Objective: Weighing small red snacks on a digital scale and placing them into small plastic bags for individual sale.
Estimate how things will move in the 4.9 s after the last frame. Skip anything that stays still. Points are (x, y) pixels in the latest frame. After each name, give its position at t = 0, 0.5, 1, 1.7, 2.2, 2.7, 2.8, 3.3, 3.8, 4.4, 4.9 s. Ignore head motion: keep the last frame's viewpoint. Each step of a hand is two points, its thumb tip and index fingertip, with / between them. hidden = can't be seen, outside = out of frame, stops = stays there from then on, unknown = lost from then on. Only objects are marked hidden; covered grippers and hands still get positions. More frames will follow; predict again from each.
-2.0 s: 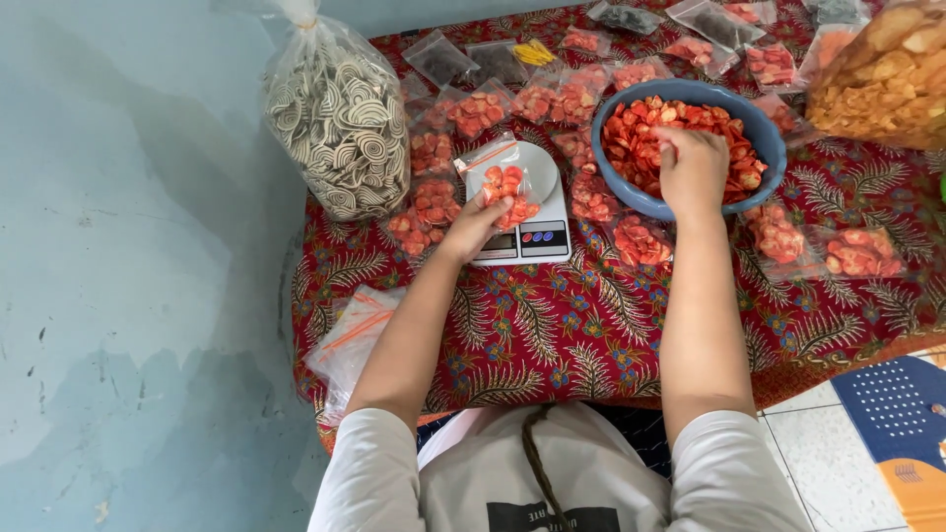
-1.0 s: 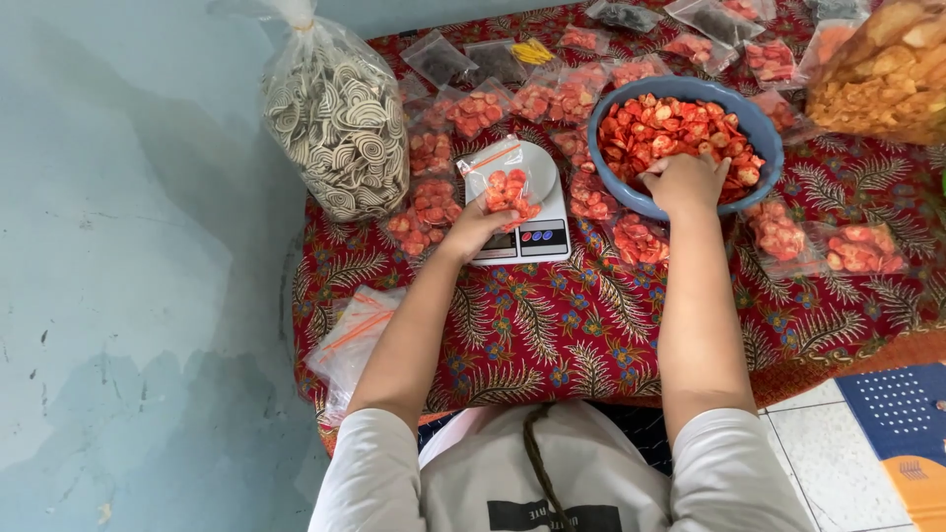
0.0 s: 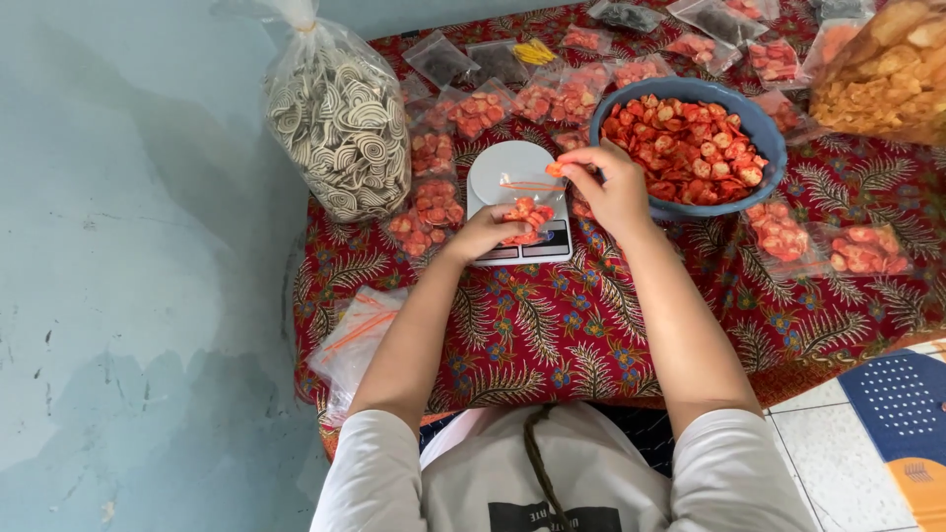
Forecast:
small zip bag of red snacks: (528, 211) (527, 212) (530, 209) (504, 183) (511, 177) (515, 174) (513, 174) (512, 180) (516, 183) (516, 181) (494, 162)
red snack chip: (554, 170) (544, 188) hidden hidden hidden hidden hidden hidden hidden hidden hidden
left hand: (533, 231)/(537, 217) (534, 229)/(540, 214) (532, 226)/(539, 210) (510, 190)/(510, 185) (514, 188)/(513, 177) (518, 198)/(514, 181) (517, 199)/(514, 180) (510, 200)/(507, 182) (514, 202)/(512, 185) (520, 204)/(517, 182) (499, 188)/(492, 174)
right hand: (562, 166)/(561, 160) (544, 186)/(541, 173) (556, 192)/(552, 173) (525, 206)/(531, 177) (527, 196)/(535, 182) (522, 204)/(530, 188) (523, 204)/(532, 189) (529, 204)/(525, 191) (527, 207)/(530, 195) (528, 210)/(527, 190) (534, 220)/(536, 170)

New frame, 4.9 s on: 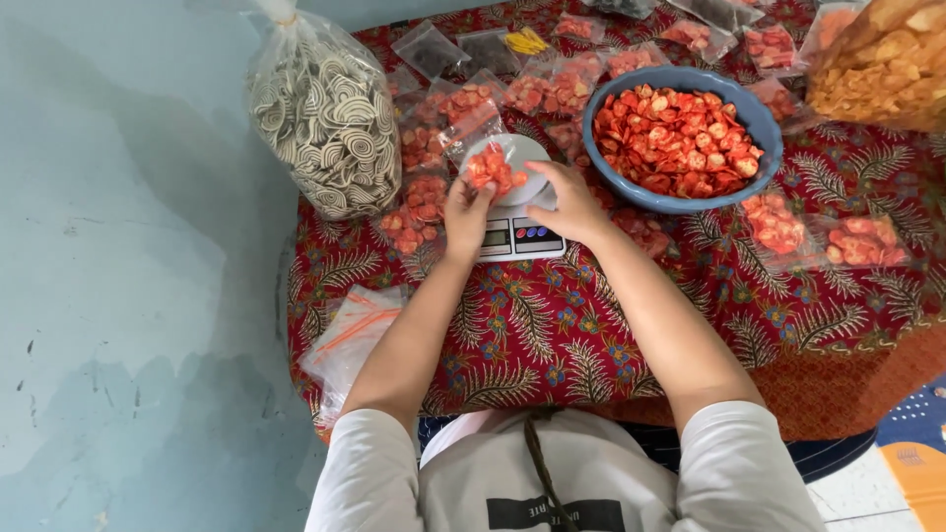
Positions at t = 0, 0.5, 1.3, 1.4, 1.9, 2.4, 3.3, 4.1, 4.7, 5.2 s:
small zip bag of red snacks: (485, 157) (475, 153) (482, 156) (480, 157) (476, 152) (476, 151) (463, 155) (455, 152) (510, 175) (512, 175)
left hand: (490, 183)/(483, 169) (482, 179)/(470, 166) (482, 186)/(471, 163) (483, 186)/(471, 164) (481, 179)/(466, 162) (473, 180)/(459, 160) (465, 182)/(453, 177) (458, 178)/(449, 171) (494, 195)/(478, 154) (494, 197)/(487, 165)
right hand: (527, 215)/(528, 164) (519, 238)/(521, 173) (520, 238)/(529, 169) (520, 237)/(529, 171) (519, 238)/(528, 170) (545, 167)/(554, 147) (524, 204)/(533, 175) (537, 177)/(538, 155) (552, 159)/(563, 140) (550, 166)/(556, 188)

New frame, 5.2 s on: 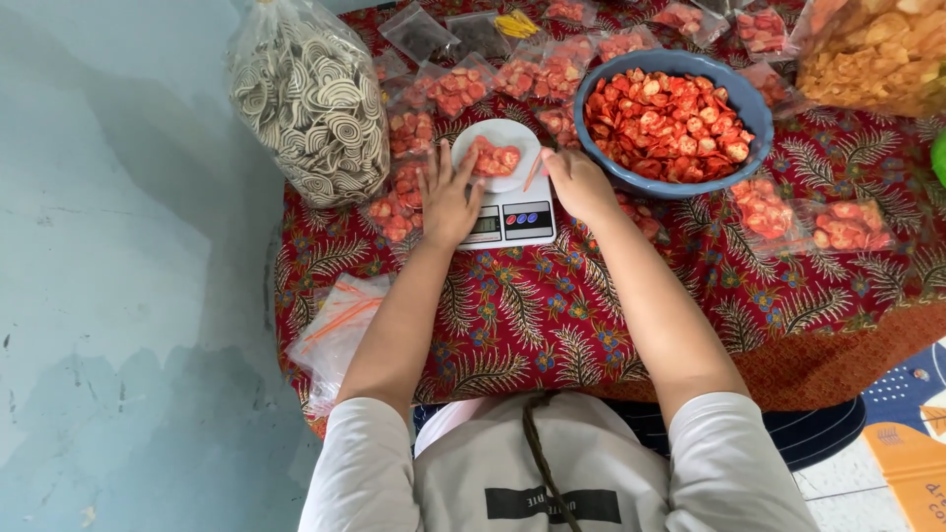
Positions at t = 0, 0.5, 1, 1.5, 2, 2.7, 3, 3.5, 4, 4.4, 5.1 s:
red snack chip: hidden hidden hidden hidden hidden (590, 124) (527, 166) (541, 162) (529, 163) (527, 164) (516, 162)
left hand: (483, 184)/(475, 151) (488, 188)/(473, 143) (474, 179)/(457, 139) (469, 177)/(457, 138) (479, 180)/(474, 144) (480, 181)/(480, 156) (470, 177)/(459, 140) (465, 177)/(464, 151) (475, 182)/(471, 147) (491, 191)/(499, 164) (490, 191)/(495, 163)
right hand: (540, 151)/(545, 174) (521, 182)/(526, 166) (544, 158)/(558, 143) (670, 123)/(654, 94) (629, 156)/(639, 132) (587, 124)/(594, 117) (532, 171)/(530, 160) (544, 171)/(545, 160) (533, 169)/(529, 159) stops

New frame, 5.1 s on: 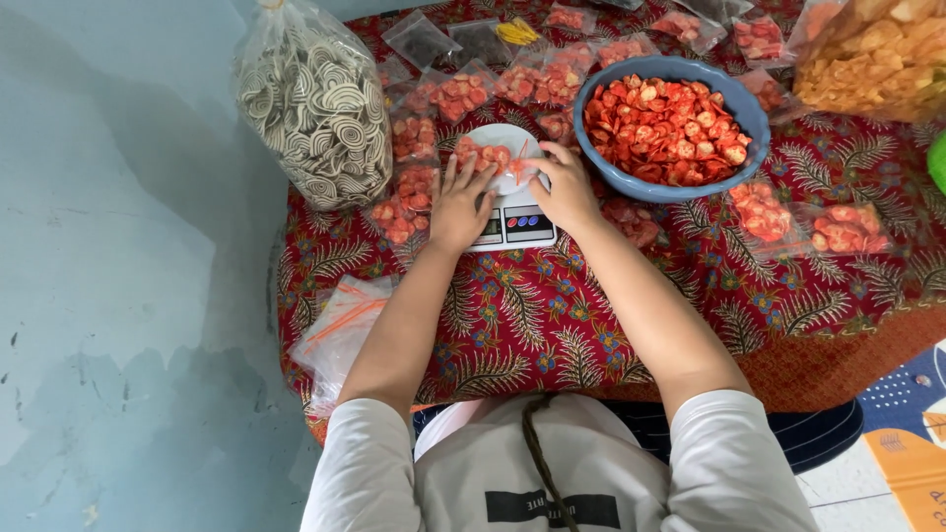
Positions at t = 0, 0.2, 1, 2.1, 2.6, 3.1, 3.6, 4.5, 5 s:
red snack chip: hidden hidden hidden hidden (587, 123) (549, 159) (528, 167) stops
left hand: (491, 195)/(496, 168) (492, 196)/(497, 168) (491, 193)/(486, 153) (480, 189)/(471, 151) (452, 168)/(451, 142) (462, 173)/(472, 163) stops
right hand: (533, 179)/(525, 161) (532, 179)/(521, 168) (536, 171)/(532, 149) (644, 156)/(655, 143) (577, 133)/(586, 116) (556, 159)/(554, 150) (537, 164)/(535, 156) (537, 163)/(537, 154) (534, 174)/(533, 162)

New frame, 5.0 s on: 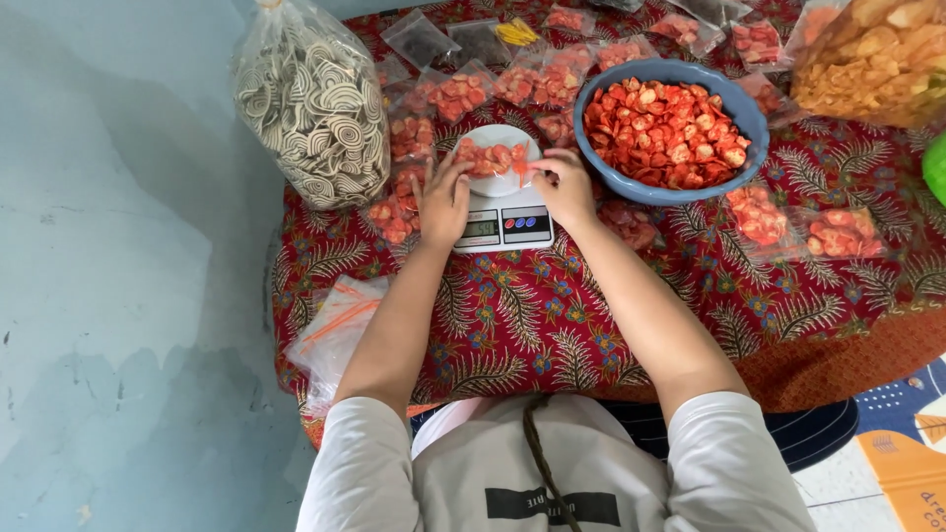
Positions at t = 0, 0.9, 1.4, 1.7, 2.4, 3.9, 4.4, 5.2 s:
red snack chip: hidden hidden hidden hidden hidden hidden (662, 150) (585, 131)
left hand: (463, 177)/(472, 165) (462, 180)/(471, 160) (463, 180)/(472, 161) (462, 180)/(464, 152) stops
right hand: (534, 175)/(532, 163) (527, 177)/(528, 160) (527, 179)/(521, 166) (535, 162)/(540, 144) (672, 160)/(676, 135) (666, 156)/(668, 151) (660, 151)/(668, 141) (583, 129)/(588, 120)

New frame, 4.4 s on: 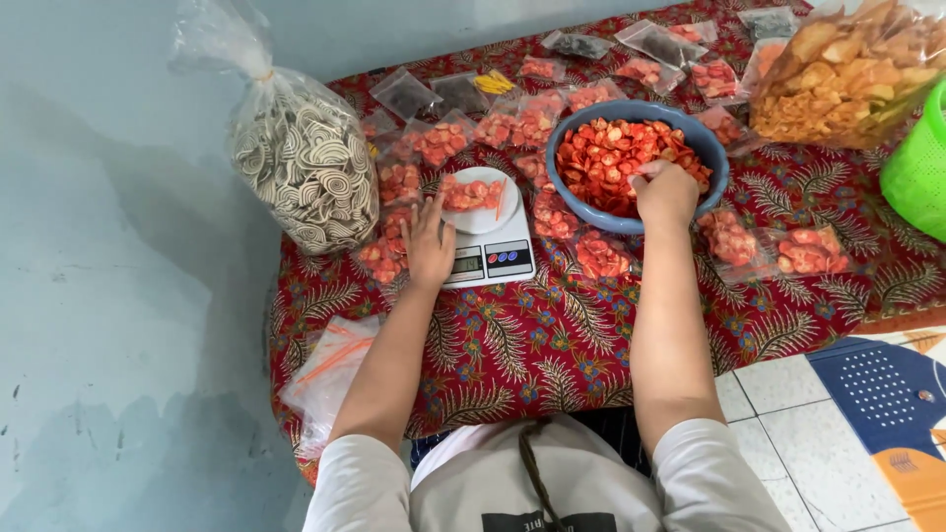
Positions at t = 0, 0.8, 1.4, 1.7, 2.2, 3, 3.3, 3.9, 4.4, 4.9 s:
red snack chip: (636, 180) (556, 168) (520, 198) (505, 208) (495, 213) (489, 217) (486, 218) hidden hidden hidden
left hand: (450, 222)/(443, 192) (453, 224)/(446, 192) (461, 227)/(452, 191) (461, 227)/(464, 204) (464, 230)/(467, 209) (475, 234)/(475, 206) (473, 233)/(475, 209) (470, 235)/(478, 212) (451, 231)/(452, 196) (459, 230)/(461, 203)
right hand: (633, 182)/(640, 173) (554, 166)/(559, 158) (519, 198)/(525, 189) (516, 206)/(510, 197) (503, 210)/(501, 202) (499, 220)/(500, 211) (500, 221)/(499, 211) (505, 225)/(493, 217) (514, 218)/(504, 213) (513, 218)/(508, 206)

